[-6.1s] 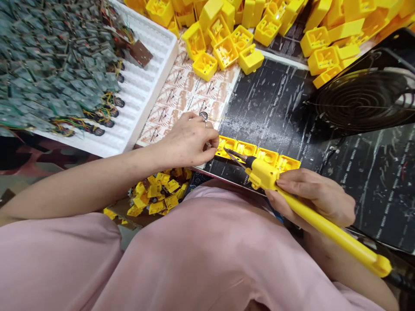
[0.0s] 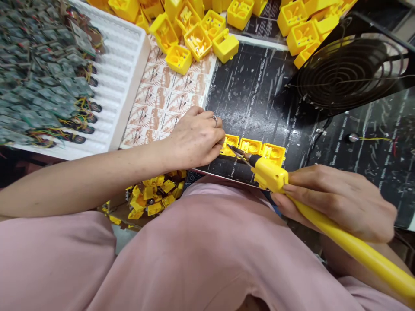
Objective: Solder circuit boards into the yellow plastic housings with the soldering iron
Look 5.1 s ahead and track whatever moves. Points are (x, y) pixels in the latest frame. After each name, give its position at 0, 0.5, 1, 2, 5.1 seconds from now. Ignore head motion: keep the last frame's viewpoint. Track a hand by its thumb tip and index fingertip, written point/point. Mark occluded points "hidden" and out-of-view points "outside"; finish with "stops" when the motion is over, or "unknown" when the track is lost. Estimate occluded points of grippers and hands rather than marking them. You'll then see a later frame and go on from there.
yellow soldering iron: (285, 190) (274, 189) (300, 177) (290, 180) (328, 193)
left hand: (219, 141)/(212, 145) (218, 141)/(213, 144) (219, 142)/(213, 144) (214, 135)/(215, 141) (240, 137)/(231, 142)
right hand: (269, 188)/(277, 197) (263, 191)/(271, 197) (281, 178)/(301, 164) (271, 178)/(284, 168) (304, 190)/(333, 179)

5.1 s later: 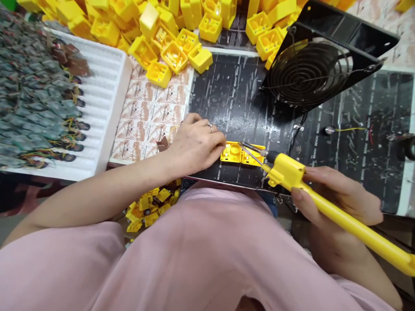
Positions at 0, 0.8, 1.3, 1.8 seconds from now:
yellow soldering iron: (303, 187) (297, 190) (286, 188) (291, 188)
right hand: (284, 186)/(304, 173) (275, 188)/(285, 195) (267, 184)/(277, 193) (274, 187)/(285, 189)

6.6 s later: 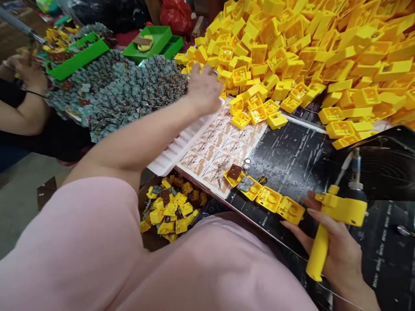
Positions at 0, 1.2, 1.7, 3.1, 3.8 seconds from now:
yellow soldering iron: (331, 218) (398, 250) (379, 243) (402, 306) (381, 301)
left hand: (235, 107)/(218, 101) (330, 236)/(314, 223) (336, 228)/(321, 219) (283, 193)/(272, 193) (287, 195)/(273, 195)
right hand: (283, 219)/(301, 204) (322, 234)/(376, 247) (314, 228)/(357, 234) (356, 283)/(407, 288) (344, 281)/(359, 293)

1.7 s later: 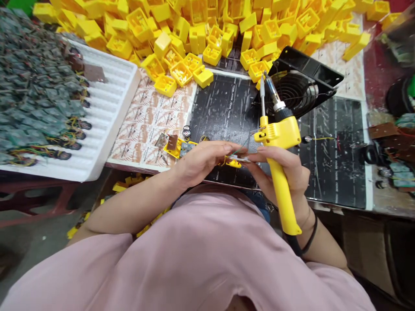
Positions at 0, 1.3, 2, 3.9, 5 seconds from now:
yellow soldering iron: (276, 149) (300, 186) (292, 190) (283, 195) hidden
left hand: (245, 151)/(243, 152) (225, 146)/(220, 151) (229, 147)/(220, 153) (226, 153)/(219, 160) (228, 154)/(220, 160)
right hand: (244, 162)/(255, 147) (279, 188)/(299, 173) (272, 190)/(281, 193) (270, 197)/(283, 201) unknown

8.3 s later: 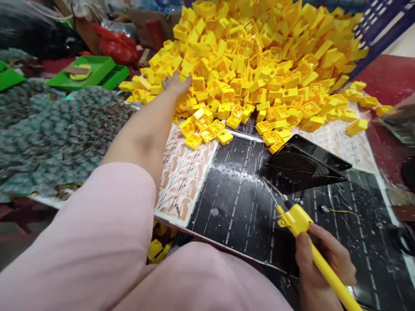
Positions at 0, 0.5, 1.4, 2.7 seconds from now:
yellow soldering iron: (303, 233) (306, 235) (307, 246) (285, 233)
bunch of yellow plastic housings: (182, 89) (210, 136) (206, 154) (201, 155)
left hand: (196, 84)/(189, 75) (227, 123)/(219, 118) (219, 186)/(224, 179) (231, 186)/(234, 165)
right hand: (298, 228)/(309, 228) (297, 231)/(314, 229) (289, 245)/(304, 227) (249, 240)/(260, 229)

